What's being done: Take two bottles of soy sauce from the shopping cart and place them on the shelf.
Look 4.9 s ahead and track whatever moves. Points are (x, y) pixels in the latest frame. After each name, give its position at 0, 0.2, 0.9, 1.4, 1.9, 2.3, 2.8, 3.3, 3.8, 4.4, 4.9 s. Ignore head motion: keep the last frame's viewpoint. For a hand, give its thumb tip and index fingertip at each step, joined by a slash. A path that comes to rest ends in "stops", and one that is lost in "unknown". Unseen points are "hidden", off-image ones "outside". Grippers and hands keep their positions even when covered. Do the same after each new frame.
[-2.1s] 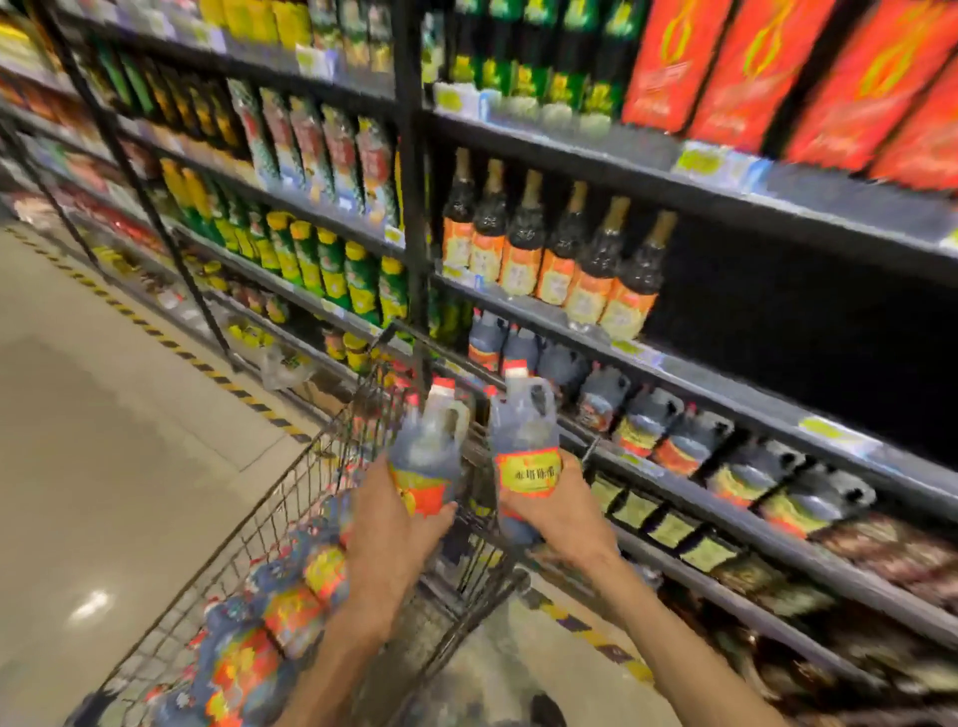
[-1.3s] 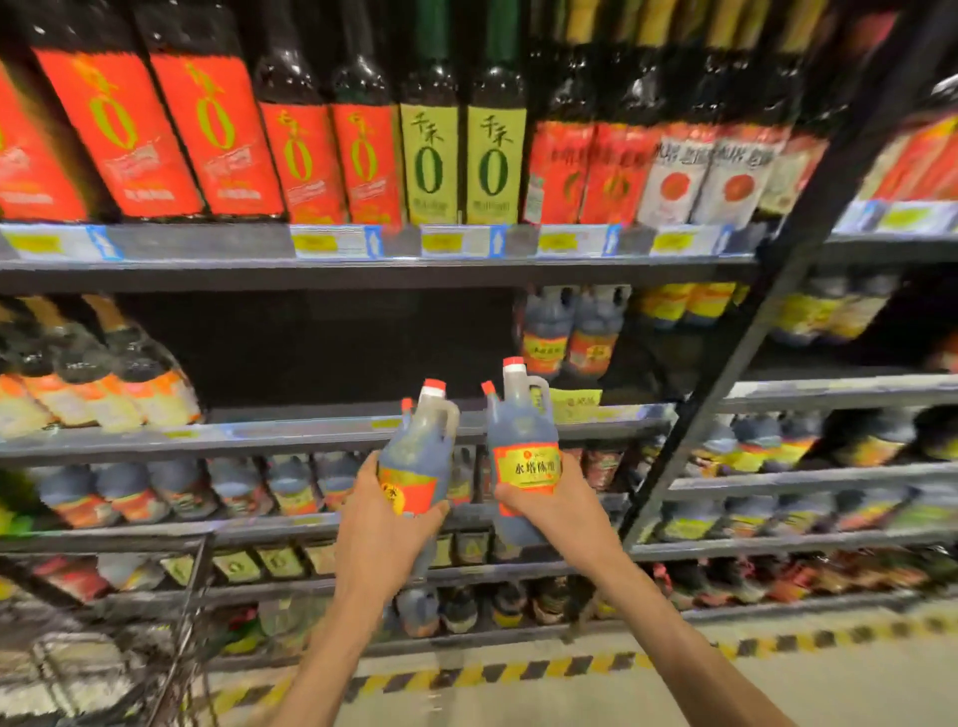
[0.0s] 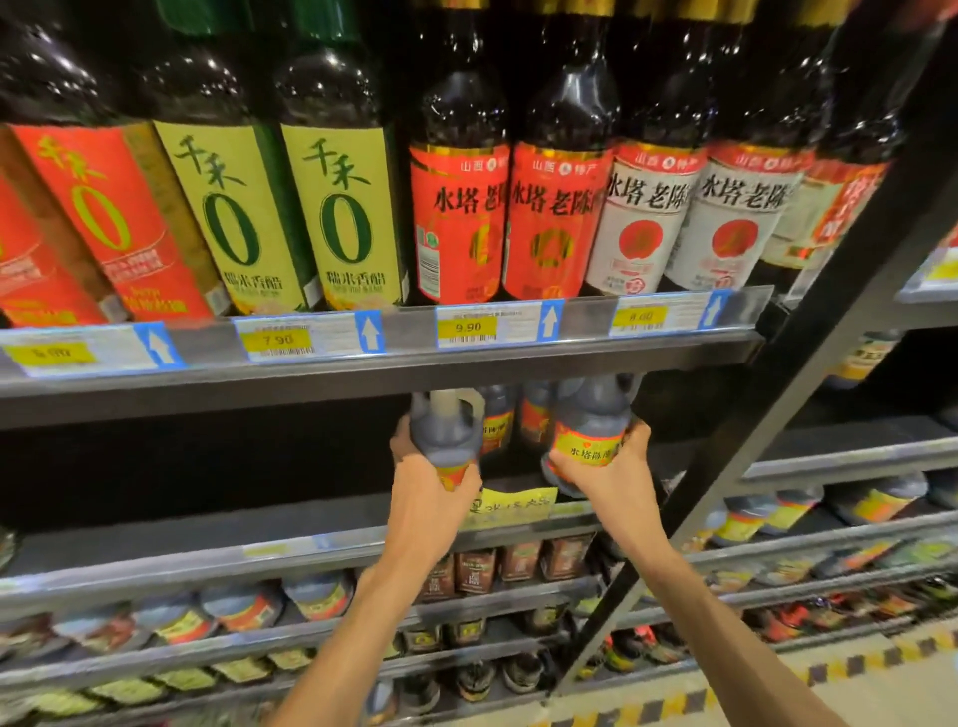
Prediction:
dark sauce jug with red cap: (448, 435) (464, 444) (500, 448) (497, 448) (497, 446) (499, 446) stops
dark sauce jug with red cap: (590, 427) (586, 433) (575, 439) stops
left hand: (475, 462)/(410, 411) (496, 470)/(429, 420) (522, 488)/(482, 469) (521, 498)/(475, 453) (516, 493)/(484, 461) (520, 493)/(487, 469) (494, 544)/(445, 478) outside/(220, 662) outside unknown
right hand: (550, 455)/(608, 422) (547, 474)/(606, 428) (560, 491)/(590, 444) (563, 500)/(590, 446) (566, 497)/(586, 445) (568, 499)/(586, 443) (573, 526)/(598, 450) (352, 710)/(356, 585) outside outside outside

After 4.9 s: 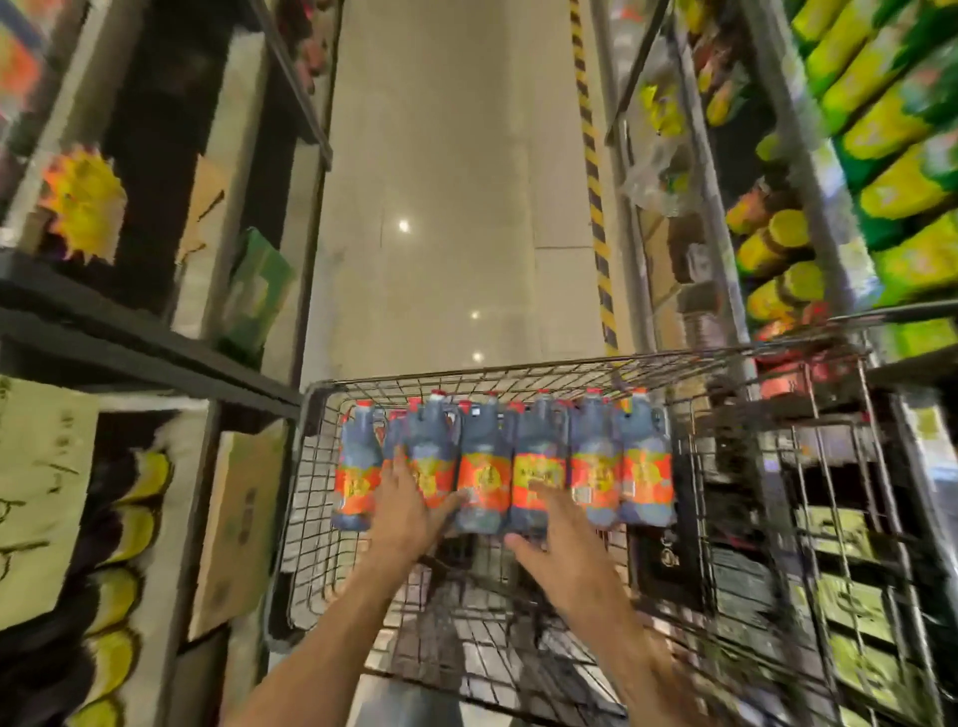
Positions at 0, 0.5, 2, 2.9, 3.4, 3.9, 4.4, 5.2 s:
dark sauce jug with red cap: (431, 454) (413, 466) (404, 472) outside hidden hidden hidden hidden
dark sauce jug with red cap: (484, 471) (484, 464) (512, 497) outside hidden hidden hidden hidden
left hand: (468, 490)/(393, 446) (441, 502)/(408, 462) (433, 527)/(391, 473) outside unknown
right hand: (507, 534)/(525, 479) (468, 486)/(488, 468) (464, 508)/(521, 502) outside unknown

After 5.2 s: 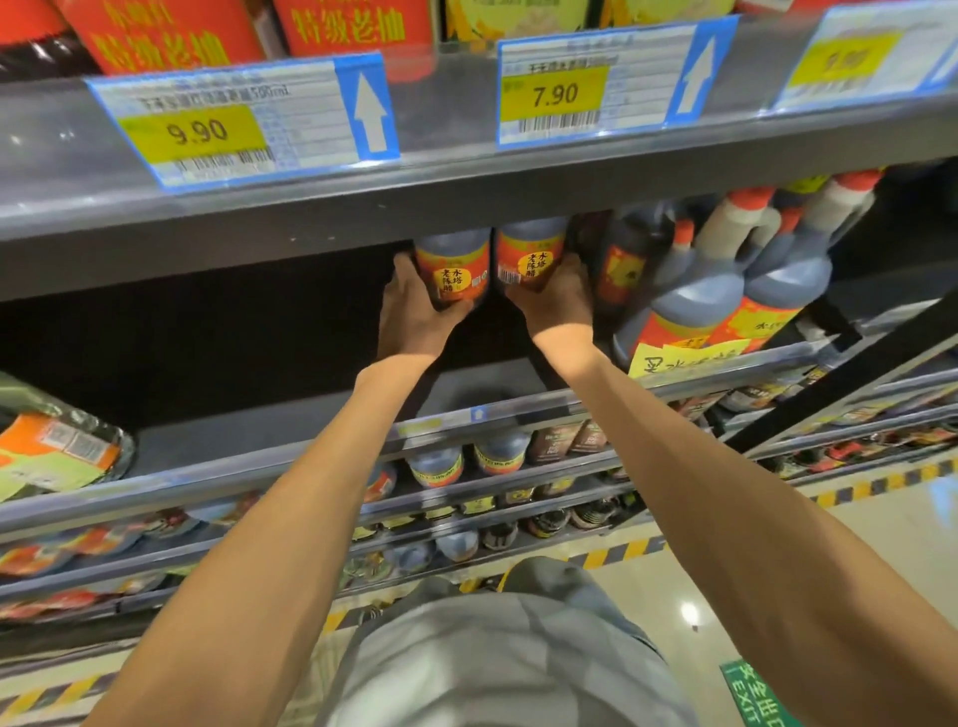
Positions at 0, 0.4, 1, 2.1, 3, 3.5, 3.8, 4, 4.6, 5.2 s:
dark sauce jug with red cap: (452, 265) (458, 251) (464, 248) (470, 251) (471, 238) stops
dark sauce jug with red cap: (530, 252) (532, 243) (537, 237) (538, 243) (548, 238) stops
left hand: (473, 301)/(419, 262) (479, 284)/(428, 247) (482, 274)/(434, 238) (487, 270)/(438, 239) (443, 327)/(416, 268) (260, 586)/(183, 548) outside outside outside outside
right hand: (505, 284)/(552, 267) (518, 272)/(564, 249) (520, 269)/(575, 242) (519, 275)/(575, 243) (498, 326)/(533, 269) (346, 515)/(310, 429) outside outside outside outside

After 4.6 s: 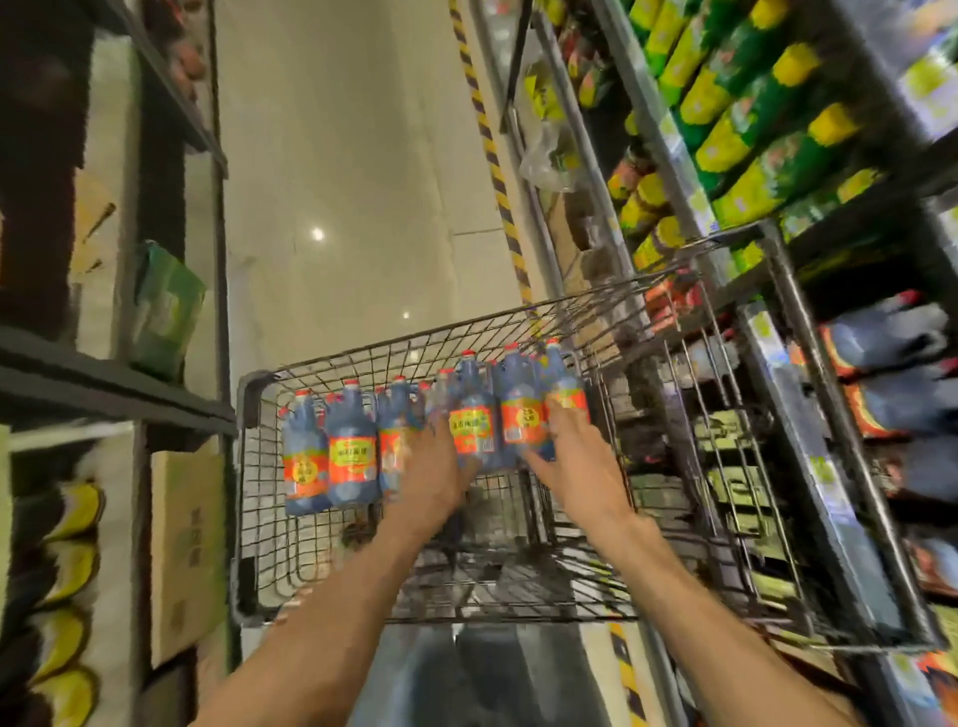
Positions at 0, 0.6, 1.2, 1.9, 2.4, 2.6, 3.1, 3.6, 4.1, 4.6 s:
dark sauce jug with red cap: (472, 414) (471, 414) (424, 465) (429, 463) (600, 452) (753, 519) outside outside outside outside
dark sauce jug with red cap: (522, 406) (522, 406) (514, 402) (523, 420) (725, 486) (929, 645) outside outside outside outside
left hand: (479, 461)/(440, 410) (496, 441)/(450, 431) (443, 482)/(435, 488) (451, 490)/(429, 490) (618, 533)/(580, 473) (750, 609)/(723, 529) outside outside outside outside
right hand: (524, 452)/(540, 405) (527, 445)/(547, 420) (493, 436)/(536, 410) (487, 445)/(536, 431) (670, 507)/(731, 501) (847, 645)/(911, 680) outside outside outside outside

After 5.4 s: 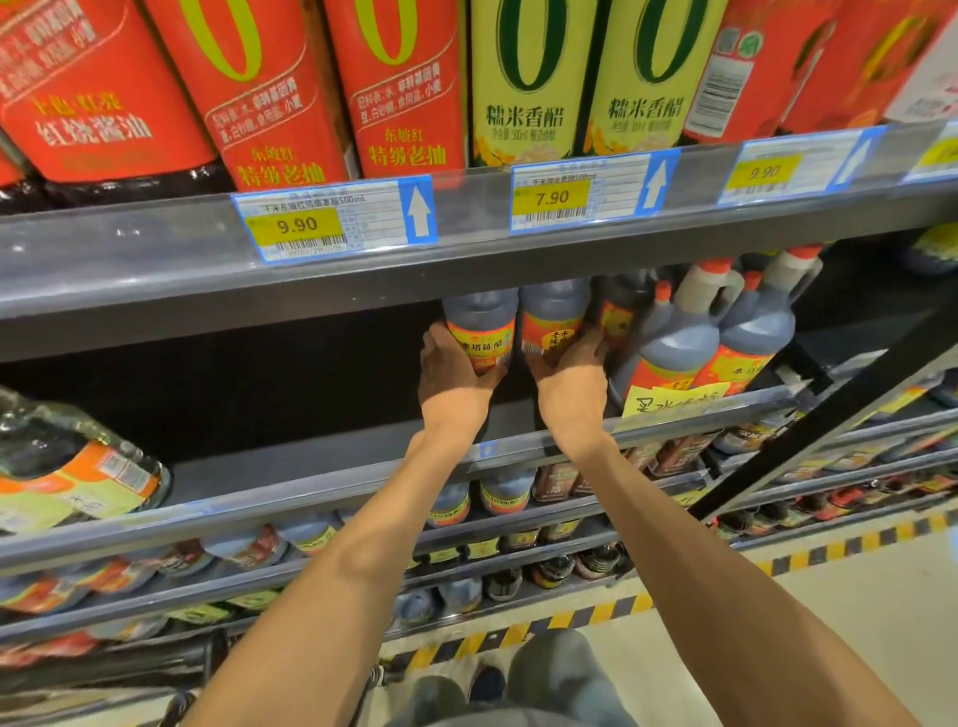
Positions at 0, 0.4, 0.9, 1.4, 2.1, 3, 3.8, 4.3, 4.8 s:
left hand: (504, 366)/(451, 335) (507, 365)/(448, 332) (506, 369)/(444, 337) (506, 371)/(448, 341) (481, 415)/(430, 353) outside outside outside outside
right hand: (530, 355)/(578, 342) (535, 355)/(582, 341) (533, 351)/(584, 337) (527, 350)/(588, 338) (526, 405)/(565, 380) outside outside outside outside

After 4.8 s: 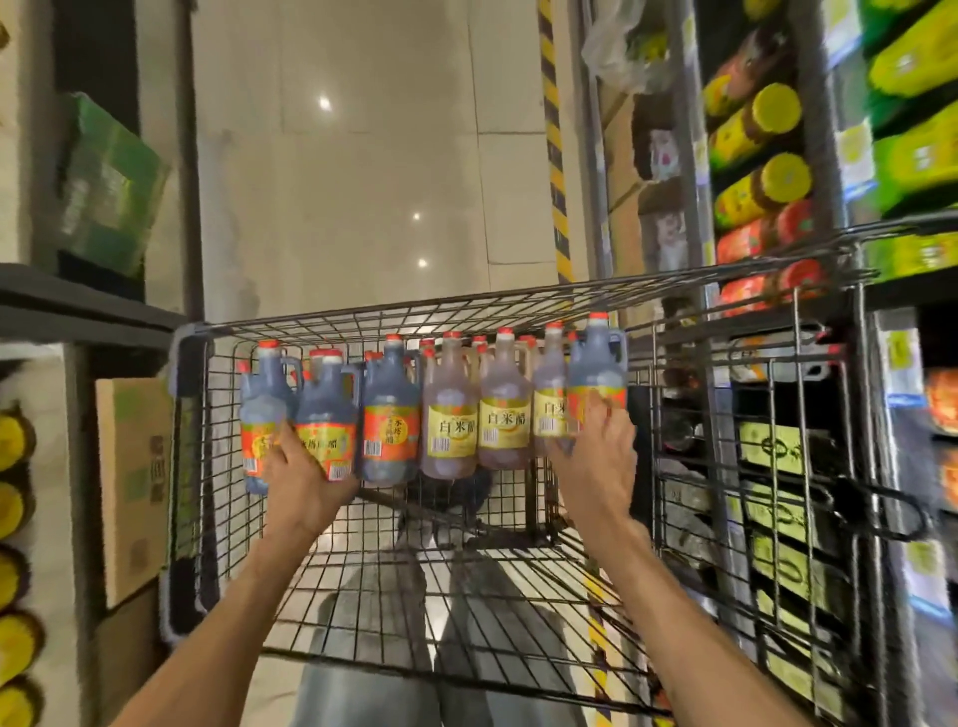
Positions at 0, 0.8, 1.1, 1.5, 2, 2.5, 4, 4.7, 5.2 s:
dark sauce jug with red cap: (326, 424) (327, 456) (334, 452) (426, 428) (950, 669) outside outside outside outside
dark sauce jug with red cap: (596, 382) (597, 383) (571, 423) (613, 444) outside outside outside outside outside
left hand: (358, 485)/(281, 422) (356, 511)/(290, 456) (364, 519)/(305, 457) (463, 557)/(421, 458) outside outside outside outside outside
right hand: (547, 442)/(596, 396) (555, 421)/(622, 404) (532, 456)/(589, 448) (566, 515)/(652, 499) outside unknown

